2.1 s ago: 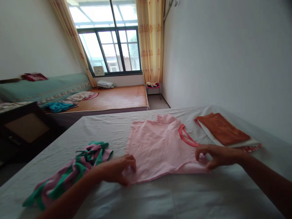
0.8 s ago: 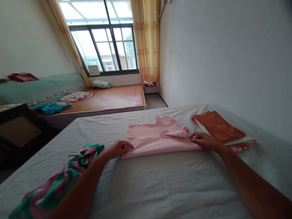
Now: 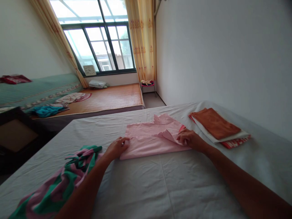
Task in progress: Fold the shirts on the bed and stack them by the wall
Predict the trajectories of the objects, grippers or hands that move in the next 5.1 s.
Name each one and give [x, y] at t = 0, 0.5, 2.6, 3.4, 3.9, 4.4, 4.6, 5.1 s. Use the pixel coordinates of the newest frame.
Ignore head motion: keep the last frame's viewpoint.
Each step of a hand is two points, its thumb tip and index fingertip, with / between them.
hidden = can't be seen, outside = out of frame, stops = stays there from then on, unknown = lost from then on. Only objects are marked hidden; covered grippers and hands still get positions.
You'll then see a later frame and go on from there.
light pink T-shirt: [155, 138] [156, 139] [156, 140] [156, 145] stops
left hand: [128, 144]/[130, 139] [127, 144]/[130, 140] [130, 132]/[131, 128] [125, 142]/[130, 143] [128, 143]/[130, 145] [128, 143]/[130, 144] [128, 143]/[130, 145] [127, 142]/[132, 139]
right hand: [185, 141]/[184, 146] [171, 146]/[165, 143] [173, 121]/[172, 119] [178, 139]/[175, 137] [179, 141]/[177, 141] [178, 137]/[178, 140] [178, 132]/[179, 134] [169, 144]/[163, 138]

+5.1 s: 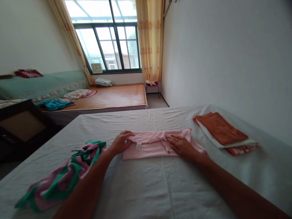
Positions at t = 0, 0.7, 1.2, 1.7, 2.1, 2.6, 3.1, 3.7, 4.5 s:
light pink T-shirt: [160, 144] [163, 143] [164, 144] [165, 145] [164, 145] [161, 145] [165, 145] [188, 144] [180, 143]
left hand: [131, 140]/[136, 137] [156, 146]/[162, 141] [162, 152]/[164, 141] [160, 152]/[163, 141] [157, 151]/[162, 141] [131, 140]/[127, 139] [137, 136]/[137, 134] [192, 136]/[189, 134] [171, 149]/[170, 138]
right hand: [173, 145]/[166, 138] [191, 143]/[184, 145] [172, 150]/[169, 139] [184, 138]/[183, 131] [185, 139]/[190, 130] [185, 139]/[187, 132] [192, 132]/[193, 123] [200, 128]/[197, 122] [188, 135]/[189, 128]

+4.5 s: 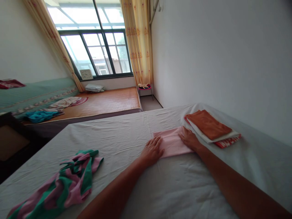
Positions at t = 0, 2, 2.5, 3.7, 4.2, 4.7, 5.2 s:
light pink T-shirt: [172, 142] [211, 126] stops
green and pink striped T-shirt: [65, 186] [66, 188] [131, 143] [147, 140] [151, 142] [146, 145] [144, 146]
left hand: [164, 150]/[163, 139] [69, 167]/[64, 166] [132, 120]/[132, 118] [101, 116]/[100, 113] [131, 151]/[136, 151] [116, 150]/[120, 147] [112, 165]/[115, 163]
right hand: [179, 134]/[181, 127] [174, 143]/[170, 138] [142, 147]/[140, 136] [162, 111]/[163, 96] [169, 135]/[165, 136] [172, 147]/[172, 144] [178, 144]/[177, 144]

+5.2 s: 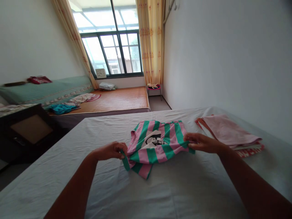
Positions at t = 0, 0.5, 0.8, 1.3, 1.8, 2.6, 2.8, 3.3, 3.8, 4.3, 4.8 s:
green and pink striped T-shirt: [156, 144] [161, 129] [151, 95] [155, 153] [154, 144] [154, 139] [155, 139] [154, 139] [154, 139] [156, 139] [150, 141]
left hand: [124, 158]/[127, 158] [127, 114]/[126, 113] [104, 87]/[103, 88] [113, 174]/[121, 167] [127, 143]/[128, 145] [128, 152]/[135, 147] [137, 158]/[140, 160] [132, 168]/[140, 155] [129, 135]/[132, 140] [134, 146]/[130, 134] [132, 142]/[140, 139]
right hand: [189, 147]/[189, 146] [190, 103]/[190, 101] [204, 88]/[204, 85] [204, 168]/[195, 161] [186, 138]/[184, 139] [185, 143]/[184, 142] [185, 142]/[184, 142] [185, 143]/[183, 142] [185, 143]/[183, 142] [186, 142]/[185, 143] [152, 139]/[150, 131]

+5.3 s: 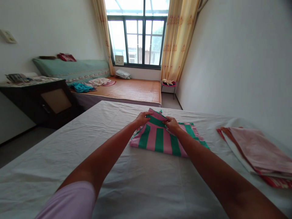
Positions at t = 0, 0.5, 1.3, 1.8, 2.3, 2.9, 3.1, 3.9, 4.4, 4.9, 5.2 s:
green and pink striped T-shirt: [164, 137] [166, 137] [172, 137] [171, 138] [172, 139] [174, 140] [174, 141] [175, 159] [171, 160] [170, 154] [169, 154]
left hand: [149, 119]/[154, 114] [139, 125]/[145, 127] [141, 137]/[142, 131] [139, 140]/[136, 138] [139, 137]/[138, 138] [141, 139]/[140, 138] [142, 140]/[142, 132] [131, 174]/[136, 166] [155, 165]/[155, 164] [140, 129]/[140, 128] unknown
right hand: [161, 122]/[159, 120] [174, 131]/[167, 129] [206, 147]/[204, 140] [202, 145]/[205, 139] [208, 142]/[207, 139] [208, 143]/[208, 134] [207, 144]/[208, 136] [216, 165]/[213, 163] [184, 166]/[176, 155] [196, 139]/[192, 134] [192, 134]/[191, 131]

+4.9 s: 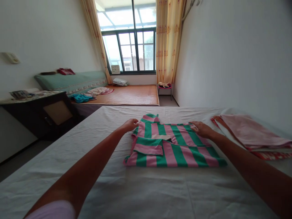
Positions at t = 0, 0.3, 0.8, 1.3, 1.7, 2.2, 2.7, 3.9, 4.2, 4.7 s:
green and pink striped T-shirt: [169, 145] [169, 147] [172, 147] [174, 152] [175, 151] [175, 152] [174, 151] [177, 150] [174, 151] [173, 152]
right hand: [191, 128]/[187, 125] [188, 125]/[186, 123] [200, 134]/[198, 133] [205, 141]/[201, 139] [207, 147]/[203, 146] [206, 147]/[202, 145] [209, 147]/[205, 147] [166, 159]/[158, 150] [191, 141]/[188, 138] [202, 149]/[209, 151]

